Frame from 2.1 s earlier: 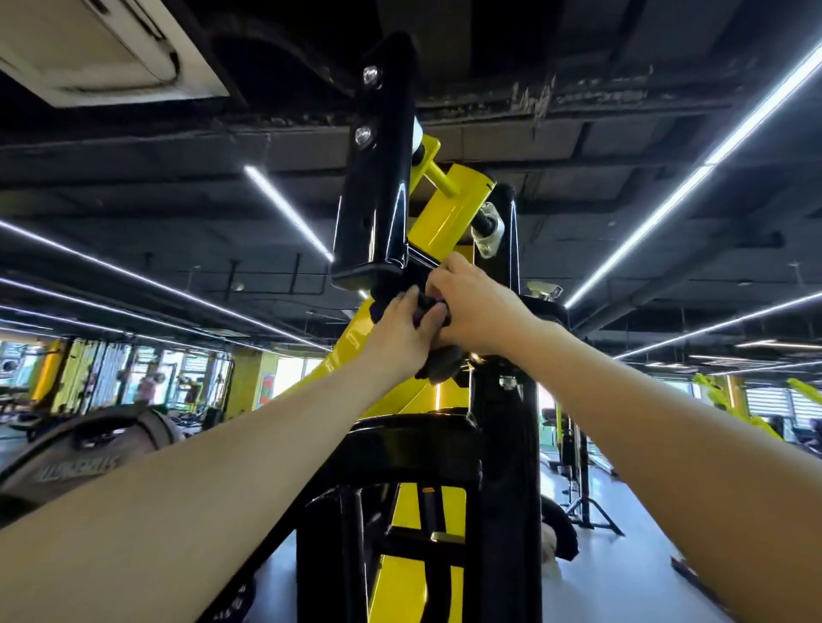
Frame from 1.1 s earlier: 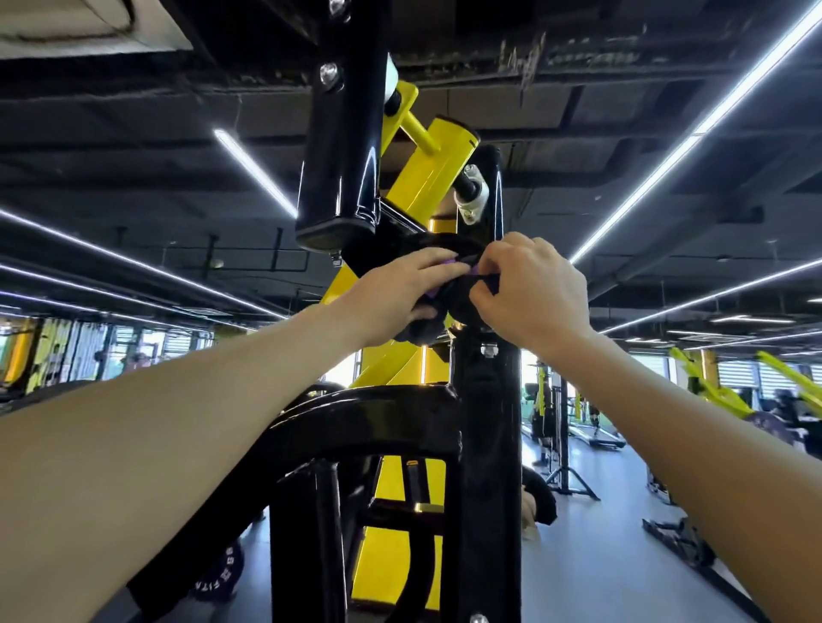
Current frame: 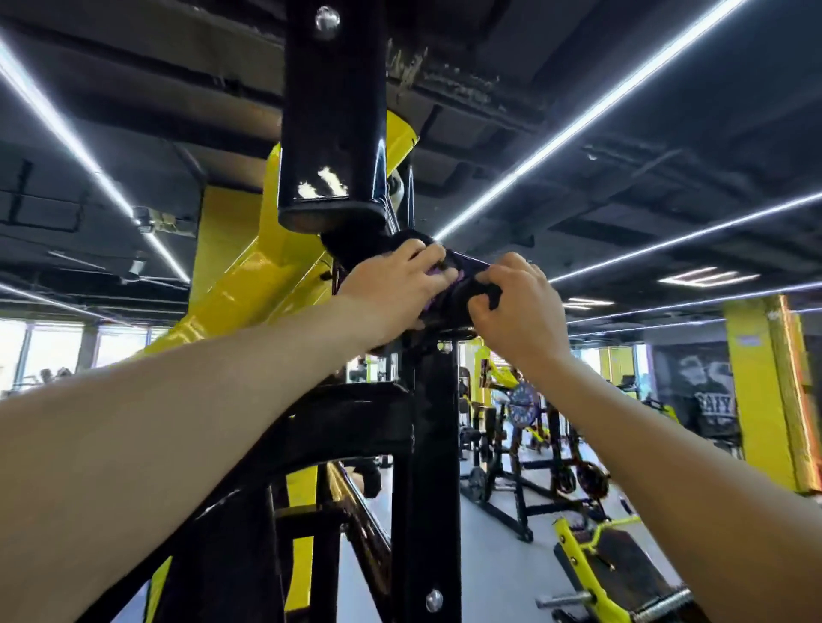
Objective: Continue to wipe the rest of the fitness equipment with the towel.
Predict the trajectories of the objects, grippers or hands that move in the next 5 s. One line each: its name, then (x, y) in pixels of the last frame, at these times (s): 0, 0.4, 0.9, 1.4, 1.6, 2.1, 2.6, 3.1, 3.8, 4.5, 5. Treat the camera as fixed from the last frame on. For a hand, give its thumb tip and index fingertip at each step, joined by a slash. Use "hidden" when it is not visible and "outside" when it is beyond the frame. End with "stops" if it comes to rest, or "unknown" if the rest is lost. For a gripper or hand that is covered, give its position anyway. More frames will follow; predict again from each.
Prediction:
grey and purple towel: (421, 280) (409, 290) (413, 306) (396, 325) (428, 306) (388, 333) (430, 299) (439, 284) (332, 409) (331, 483) (397, 395)
left hand: (427, 314)/(460, 256) (396, 321)/(432, 279) (431, 325)/(460, 277) (403, 329)/(426, 303) (437, 316)/(469, 262) (410, 330)/(422, 310) (420, 306)/(456, 267) (433, 281)/(460, 249) (346, 390)/(360, 355) (355, 463)/(333, 417) (403, 354)/(379, 336)
right hand: (483, 289)/(477, 280) (485, 288)/(475, 279) (485, 299)/(474, 277) (484, 304)/(476, 279) (486, 308)/(474, 281) (483, 309)/(477, 270) (487, 313)/(474, 270) (485, 319)/(470, 278) (437, 411)/(418, 376) (398, 515)/(397, 474) (460, 438)/(446, 423)

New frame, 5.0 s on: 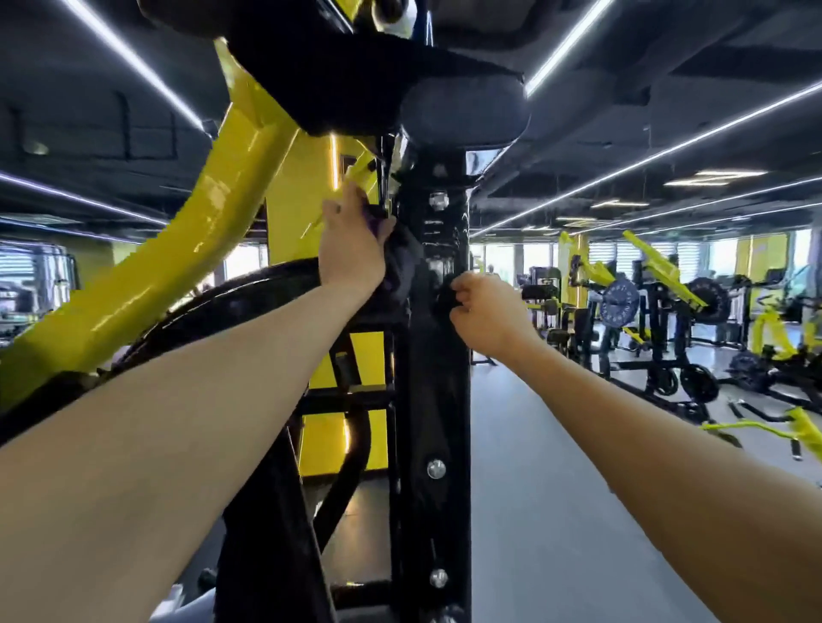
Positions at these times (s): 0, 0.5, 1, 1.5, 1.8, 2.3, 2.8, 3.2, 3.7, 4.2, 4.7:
grey and purple towel: (388, 263) (390, 265) (390, 279) (390, 277) (392, 276) (392, 284) (398, 285) (399, 279) (407, 305) (400, 275) (404, 274)
left hand: (389, 214)/(362, 195) (408, 247)/(374, 245) (406, 239)/(369, 239) (404, 245)/(372, 243) (402, 247)/(372, 242) (408, 248)/(373, 240) (414, 248)/(374, 235) (415, 240)/(372, 247) (424, 339)/(419, 294) (422, 300)/(404, 258) (418, 277)/(402, 249)
right hand: (463, 310)/(451, 295) (455, 295)/(447, 281) (446, 292)/(447, 282) (437, 303)/(450, 283) (435, 304)/(449, 284) (433, 304)/(449, 284) (433, 304)/(450, 284) (433, 305)/(450, 285) (439, 321)/(448, 292) (445, 325)/(449, 297) (449, 319)/(450, 296)

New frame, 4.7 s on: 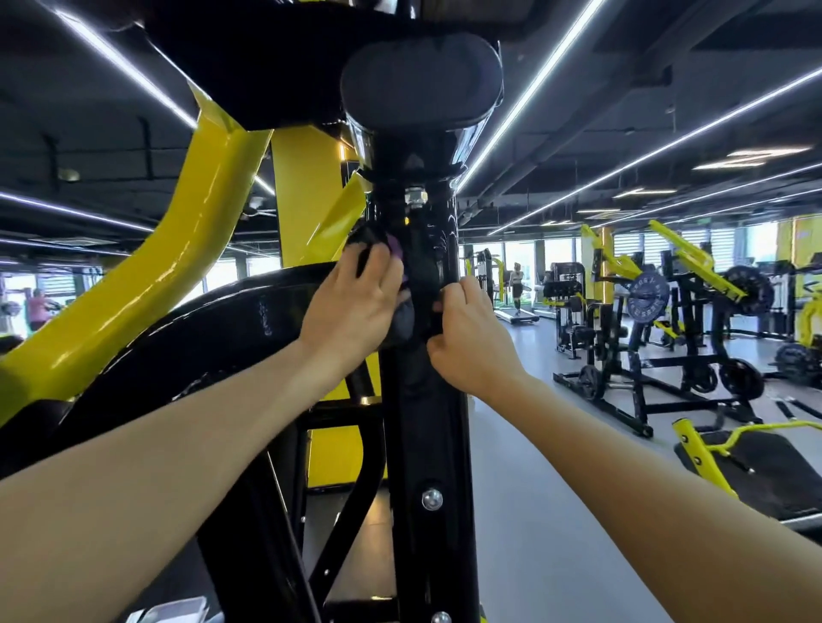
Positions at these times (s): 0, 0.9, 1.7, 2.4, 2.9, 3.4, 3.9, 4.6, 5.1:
grey and purple towel: (385, 283) (384, 303) (382, 312) (317, 404) (380, 329) (387, 345) (356, 291) (358, 268) (349, 268)
left hand: (401, 285)/(382, 255) (402, 309)/(386, 280) (390, 325)/(401, 314) (303, 340)/(313, 333) (299, 348)/(297, 307) (298, 358)/(298, 310) (283, 354)/(287, 307) (256, 367)/(259, 324) (242, 408)/(244, 360)
right hand: (438, 331)/(439, 304) (435, 329)/(440, 302) (434, 342)/(442, 307) (287, 347)/(270, 365) (377, 328)/(391, 319) (388, 321)/(401, 318) (357, 297)/(359, 268) (356, 280)/(373, 235) (344, 268)/(356, 247)

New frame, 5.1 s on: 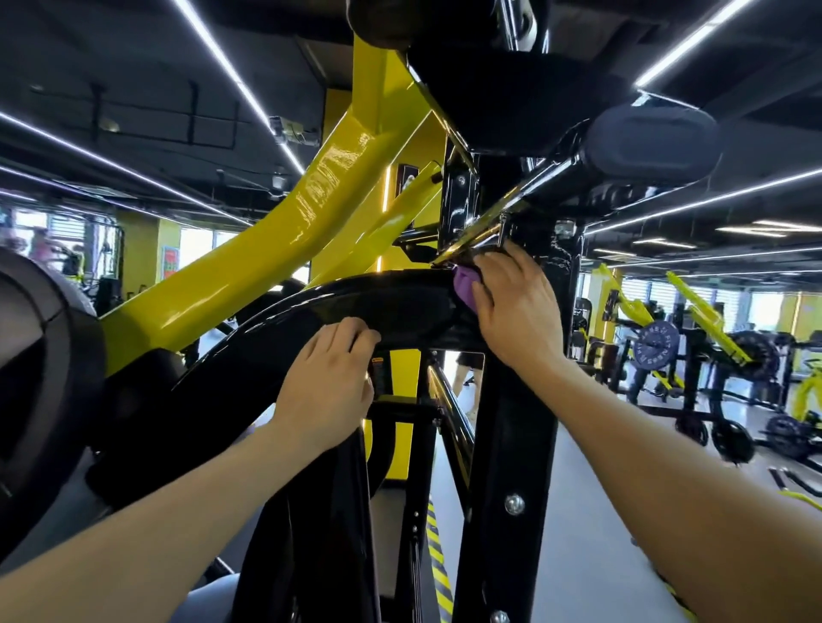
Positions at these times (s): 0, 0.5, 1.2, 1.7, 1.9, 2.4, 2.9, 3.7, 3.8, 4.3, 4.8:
grey and purple towel: (478, 280) (489, 329) (334, 343) (311, 361) (316, 366) (274, 386) (282, 386) (339, 384) (348, 377) (360, 397) (359, 429)
left hand: (362, 390)/(371, 347) (341, 424)/(351, 372) (260, 419)/(265, 362) (230, 413)/(243, 360) (229, 416)/(244, 361) (228, 415)/(240, 360) (225, 420)/(239, 363) (226, 421)/(241, 364) (227, 421)/(241, 363) (255, 425)/(278, 368) (274, 428)/(295, 366)
right hand: (479, 280)/(484, 262) (485, 343)/(506, 294) (351, 358)/(334, 340) (312, 369)/(304, 374) (314, 372)/(306, 373) (273, 401)/(273, 397) (287, 405)/(275, 388) (358, 389)/(343, 366) (366, 385)/(363, 356) (370, 394)/(349, 396) (366, 416)/(354, 400)

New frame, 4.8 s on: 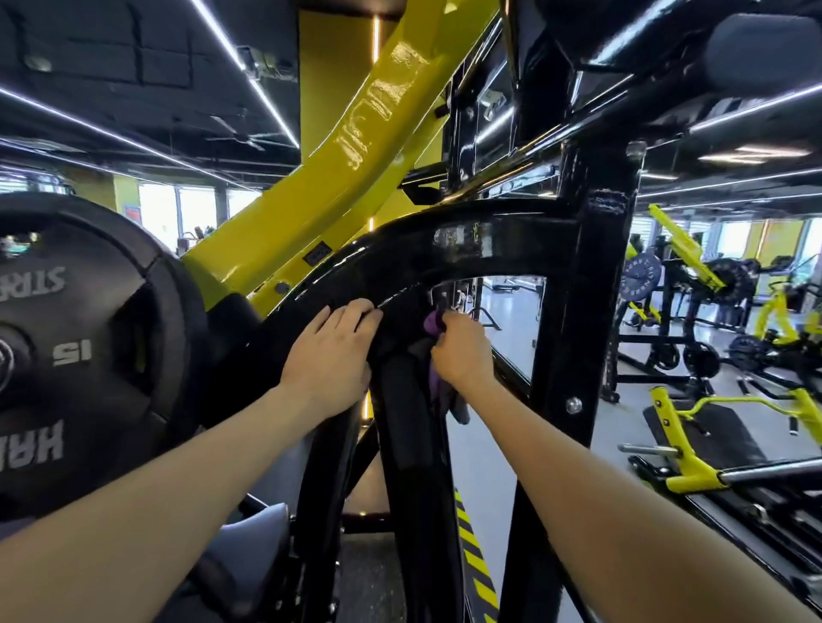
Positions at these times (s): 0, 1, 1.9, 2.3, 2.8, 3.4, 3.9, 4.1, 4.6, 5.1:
grey and purple towel: (442, 353) (487, 321) (556, 256) (556, 271) (504, 431) (438, 357) (478, 571) (475, 616) outside (503, 538)
left hand: (372, 355)/(382, 299) (459, 349)/(454, 331) (412, 390)/(430, 360) (422, 370)/(438, 344) (421, 443)/(432, 414) (375, 421)/(382, 397) (407, 562)/(414, 534) (404, 610)/(414, 581) outside (446, 584)/(461, 558)
right hand: (449, 340)/(433, 329) (513, 321)/(491, 299) (574, 282)/(566, 243) (572, 291)/(568, 249) (521, 437)/(505, 407) (442, 368)/(442, 332) (479, 562)/(467, 550) (483, 608)/(472, 593) outside (523, 558)/(514, 524)

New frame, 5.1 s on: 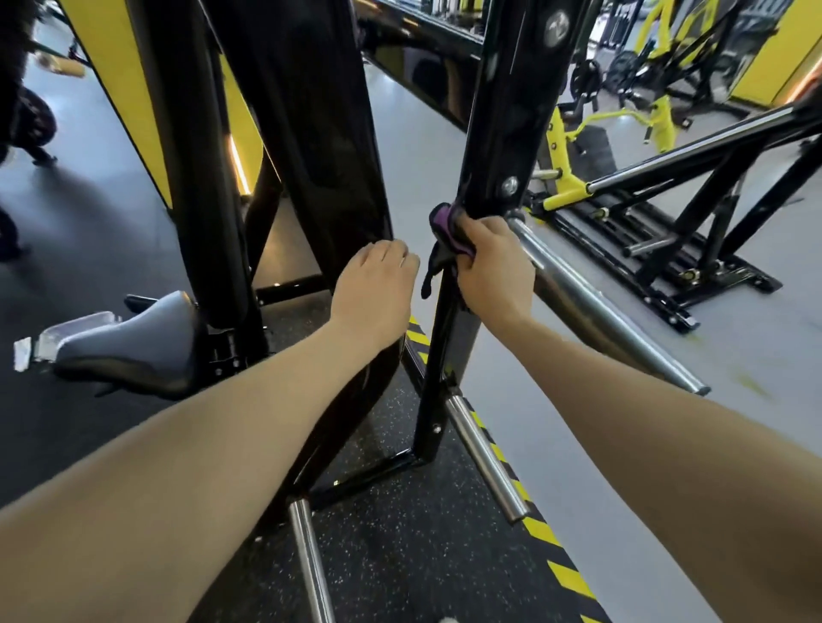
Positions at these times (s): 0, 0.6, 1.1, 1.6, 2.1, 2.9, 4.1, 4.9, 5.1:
grey and purple towel: (450, 238) (465, 168) (485, 130) (513, 19) (501, 29) (510, 106) (450, 363) (432, 425) (403, 459)
left hand: (390, 297)/(402, 270) (391, 258)/(406, 242) (390, 249)/(404, 234) (407, 211)/(411, 215) (378, 147)/(389, 158) (394, 227)/(394, 225) (399, 424)/(405, 413) (377, 461)/(381, 453) (377, 470)/(380, 461)
right hand: (473, 251)/(460, 221) (471, 184)/(469, 178) (479, 157)/(479, 147) (479, 53)/(467, 48) (502, 81)/(488, 72) (453, 134)/(450, 119) (423, 376)/(429, 370) (409, 428)/(412, 427) (412, 459)/(404, 449)

